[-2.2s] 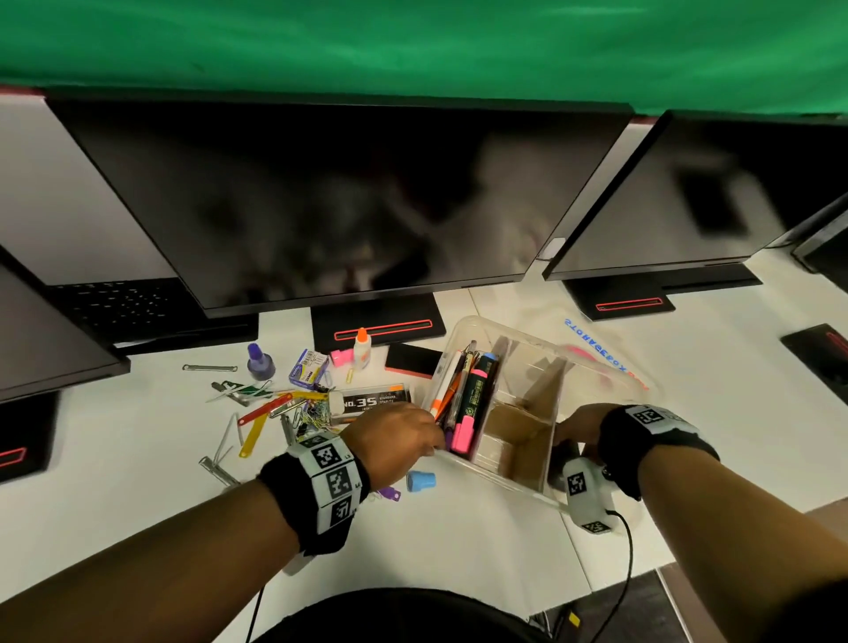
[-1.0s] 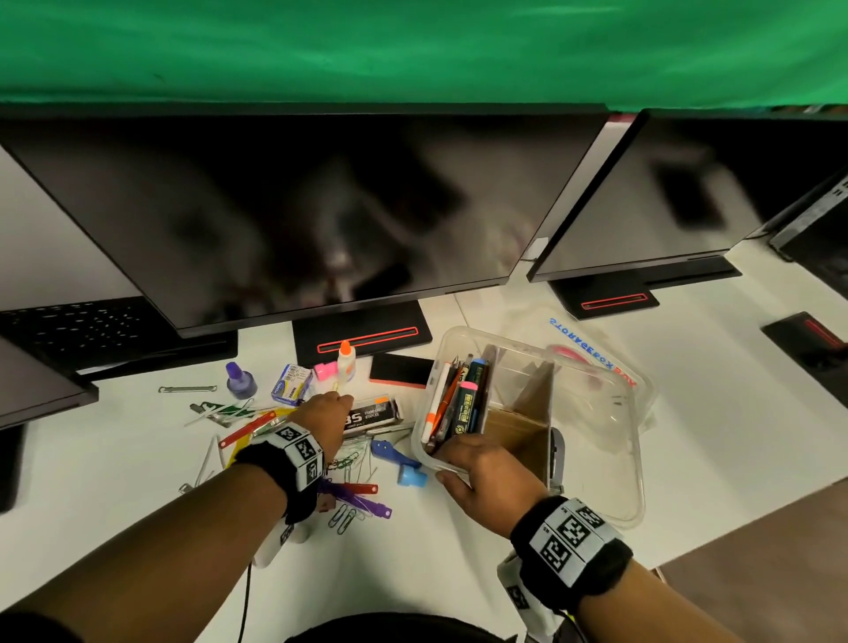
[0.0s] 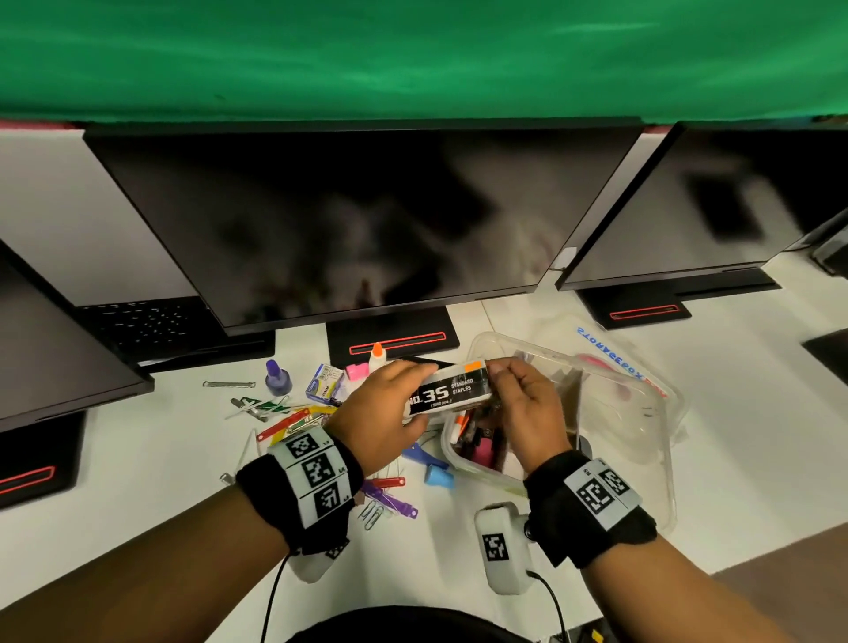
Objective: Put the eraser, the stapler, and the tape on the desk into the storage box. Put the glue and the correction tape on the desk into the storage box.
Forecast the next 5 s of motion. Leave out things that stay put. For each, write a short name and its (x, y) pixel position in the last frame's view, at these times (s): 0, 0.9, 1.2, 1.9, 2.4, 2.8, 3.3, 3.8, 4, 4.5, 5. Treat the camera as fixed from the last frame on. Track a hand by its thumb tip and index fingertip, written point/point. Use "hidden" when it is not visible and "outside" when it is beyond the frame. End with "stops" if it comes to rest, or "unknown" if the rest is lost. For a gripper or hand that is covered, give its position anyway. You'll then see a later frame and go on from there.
black staple box with white lettering: (448, 390) (589, 410) (588, 411) (589, 410) (582, 407) stops
black and red board eraser: (421, 362) (421, 362) (421, 362) (441, 380) (465, 350) (534, 387) (627, 428) (607, 432) (597, 425) stops
white glue bottle with orange cap: (378, 358) (378, 358) (378, 358) (378, 358) (378, 358) (378, 358) (378, 358) (378, 358) (378, 358) (378, 358) (424, 404)
left hand: (430, 405)/(438, 351) (468, 466)/(473, 441) (446, 383)/(450, 376) (425, 392)/(433, 362) (463, 372)/(455, 325) (531, 414)/(536, 349) (481, 464)/(485, 379) (470, 429)/(476, 376) (403, 349)/(414, 323) (389, 354)/(394, 356) (412, 414)/(424, 390)
right hand: (488, 368)/(476, 374) (592, 406)/(594, 389) (595, 400)/(594, 391) (598, 390)/(600, 365) (592, 381)/(598, 365) (567, 376)/(567, 362) (639, 410)/(653, 404) (607, 394)/(630, 390) (661, 416)/(667, 396) (658, 445)/(651, 406) (645, 437)/(642, 398)

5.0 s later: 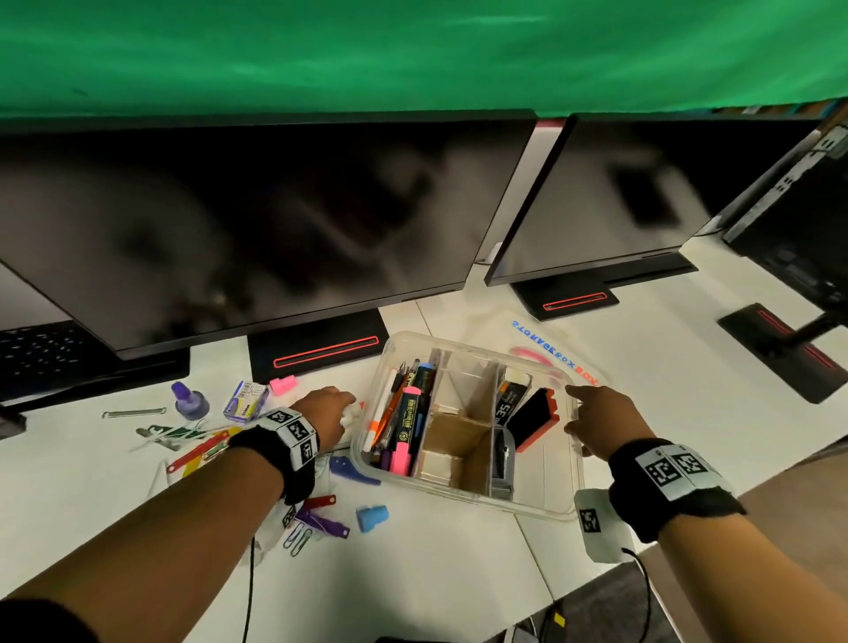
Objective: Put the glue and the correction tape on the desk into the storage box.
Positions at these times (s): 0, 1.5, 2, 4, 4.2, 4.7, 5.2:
white glue bottle with orange cap: (352, 414) (277, 413) (358, 428) (513, 447) stops
purple correction fluid bottle: (189, 402) (189, 402) (189, 402) (189, 402) (189, 402) (200, 410) (355, 422)
left hand: (341, 426)/(354, 399) (287, 427)/(302, 389) (368, 437)/(372, 334) (364, 450)/(373, 447) (286, 374)/(296, 369) (192, 401)/(198, 391) (344, 409)/(353, 388)
right hand: (569, 426)/(567, 388) (354, 503)/(353, 505) (365, 429)/(360, 407) (514, 444)/(519, 431) (510, 429)/(518, 430) (472, 424)/(478, 432) (335, 452)/(345, 415)

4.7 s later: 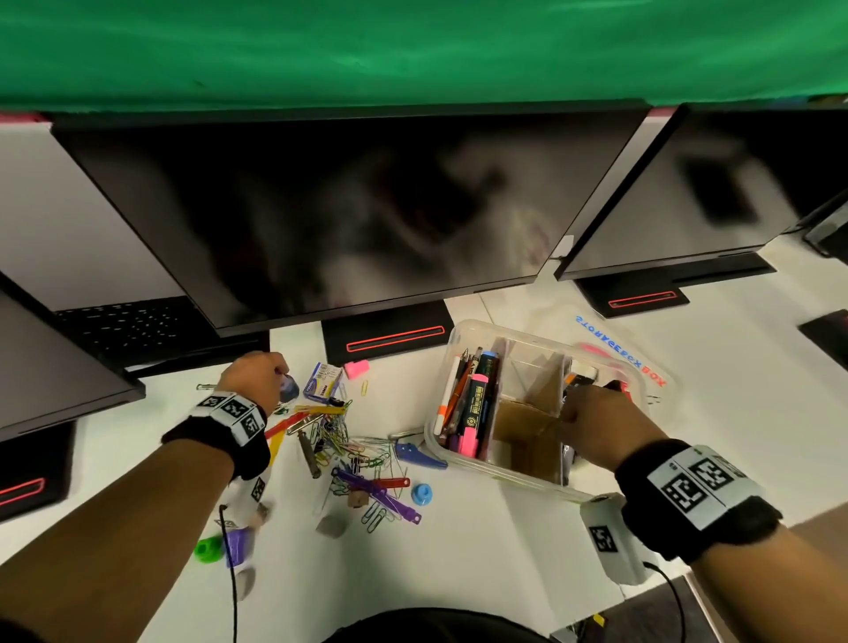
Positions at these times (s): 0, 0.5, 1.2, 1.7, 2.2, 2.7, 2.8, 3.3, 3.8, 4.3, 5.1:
purple correction fluid bottle: (285, 387) (454, 408) (590, 443) (590, 457) (591, 472) (591, 487) stops
small blue stapler: (417, 455) (417, 455) (417, 455) (417, 455) (417, 455) (417, 455) (417, 455) (425, 454) (397, 399) (557, 383) (569, 411)
left hand: (280, 379)/(283, 369) (446, 395)/(458, 376) (458, 452)/(463, 445) (456, 452)/(459, 446) (430, 436)/(439, 436) (329, 450)/(339, 450) (356, 448)/(365, 442) (423, 459)/(417, 424) (399, 420)/(384, 387) (494, 427)/(498, 372) (455, 452)/(460, 442)
right hand: (555, 418)/(562, 426) (433, 435)/(437, 401) (591, 459)/(594, 460) (584, 471)/(589, 459) (534, 422)/(547, 429) (462, 466)/(450, 453) (462, 466)/(449, 452) (463, 463)/(455, 452) (459, 458)/(458, 446) (548, 384)/(547, 388) (564, 428)/(568, 448)

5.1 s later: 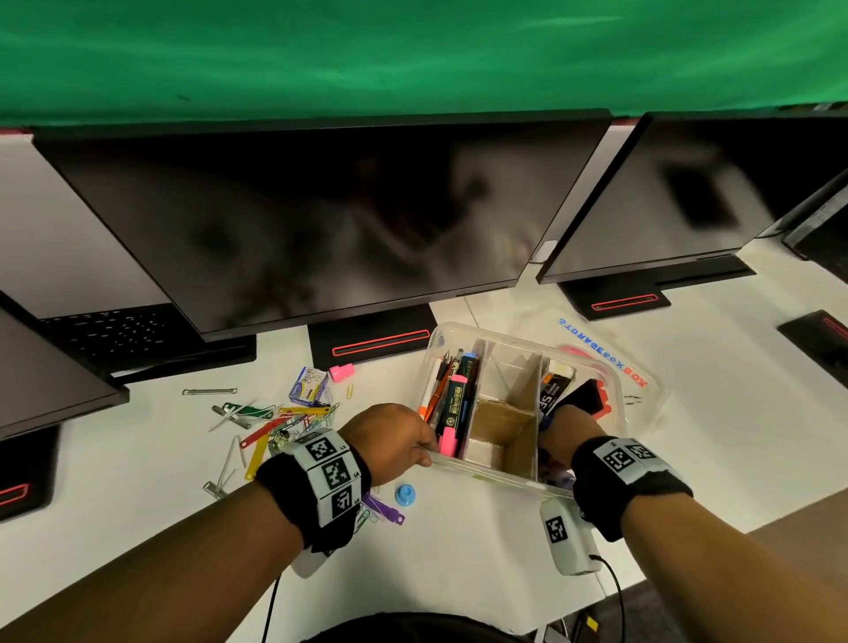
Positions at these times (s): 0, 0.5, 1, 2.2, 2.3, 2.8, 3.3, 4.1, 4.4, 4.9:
small blue stapler: (545, 410) (553, 423) (556, 443) stops
small blue and yellow staple box: (309, 386) (309, 386) (317, 379) (468, 411) (515, 387) (552, 390) (550, 395) hidden hidden (560, 408)
small light blue stamp: (405, 495) (405, 495) (405, 495) (405, 495) (405, 495) (405, 495) (405, 495) (405, 495) (405, 495) (380, 491)
left hand: (434, 452)/(440, 442) (395, 388)/(403, 386) (326, 403)/(333, 377) (458, 437)/(468, 385) (446, 446)/(457, 411) (432, 446)/(438, 444) (430, 452)/(435, 448) (407, 439)/(424, 430) (289, 458)/(314, 453) (182, 541)/(202, 512)
right hand: (543, 428)/(546, 447) (540, 438)/(548, 445) (544, 459)/(563, 402) (478, 409)/(483, 409) (521, 387)/(532, 386) (569, 382)/(568, 383) (552, 404)/(558, 402) (533, 387)/(532, 376) (394, 409)/(391, 398) (394, 495)/(392, 473)

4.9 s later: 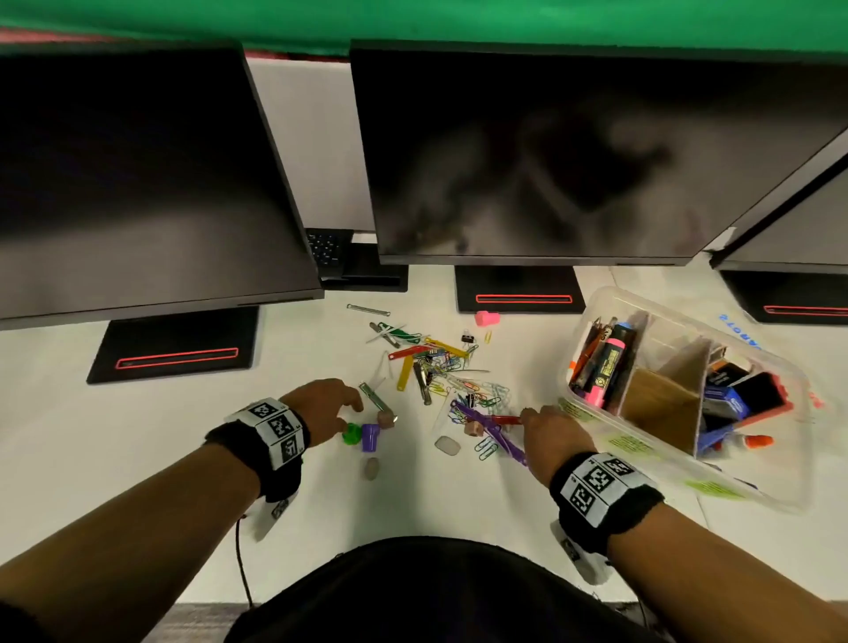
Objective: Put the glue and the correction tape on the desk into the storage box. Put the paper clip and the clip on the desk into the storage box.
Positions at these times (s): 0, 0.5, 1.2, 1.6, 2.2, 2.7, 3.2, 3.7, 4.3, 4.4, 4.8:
small light blue stamp: (516, 429) (493, 419) (411, 455) (478, 449) (693, 425) (656, 423) (640, 429) stops
small purple stamp: (370, 436) (380, 439) (389, 441) (458, 415) (667, 401) (628, 417) stops
small green stamp: (351, 432) (363, 437) (404, 386) (427, 357) hidden hidden (625, 365) (627, 386) (630, 410) stops
small pink stamp: (488, 318) (488, 318) (488, 318) (488, 318) hidden hidden (647, 350) (658, 422) (643, 423) stops
left hand: (348, 422)/(361, 405) (374, 453)/(394, 413) (383, 433)/(382, 426) (414, 342)/(440, 340) (498, 323)/(504, 315) (500, 315)/(497, 310) (649, 346)/(647, 338) (665, 418)/(660, 415) (506, 346)/(513, 344) (473, 358)/(480, 356) (454, 458)/(458, 457)
right hand: (530, 437)/(526, 418) (493, 418)/(488, 419) (387, 447)/(394, 430) (459, 418)/(470, 417) (670, 416)/(676, 407) (648, 423)/(639, 403) (668, 416)/(659, 409) (687, 423)/(680, 420) (651, 452)/(646, 450) (647, 451)/(646, 449) (547, 417)/(541, 421)

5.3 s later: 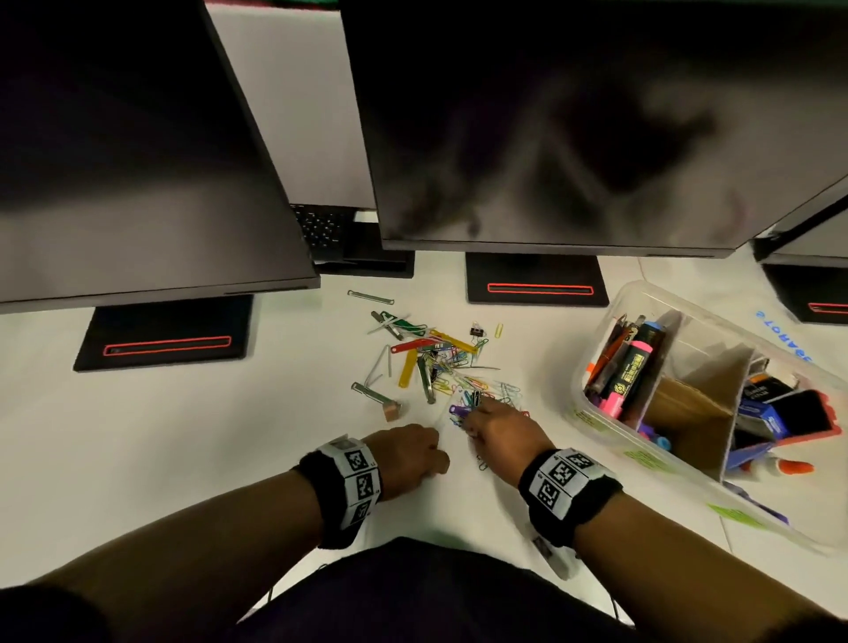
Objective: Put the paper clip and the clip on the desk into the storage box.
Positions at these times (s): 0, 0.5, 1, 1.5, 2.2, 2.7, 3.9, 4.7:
worn gray oval eraser: (373, 471) (373, 471) hidden hidden (679, 411) hidden hidden hidden
purple and red plastic paper fasteners: (460, 412) (460, 412) (460, 412) (460, 412) (460, 412) (460, 412) (510, 408) (505, 440)
silver metal fastener bar: (374, 395) (374, 395) (374, 395) (374, 395) hidden hidden (390, 415) (406, 406)
left hand: (423, 466)/(443, 462) (313, 409)/(335, 397) (376, 488)/(393, 461) (390, 442)/(412, 438) (659, 402)/(705, 409) (507, 354)/(529, 352) (389, 400)/(390, 397) (401, 400)/(403, 395)
right hand: (478, 436)/(466, 429) (391, 412)/(382, 399) (414, 423)/(401, 418) (509, 410)/(500, 402) (719, 460)/(712, 453) (708, 446)/(696, 444) (521, 411)/(522, 424) (528, 439)/(532, 431)

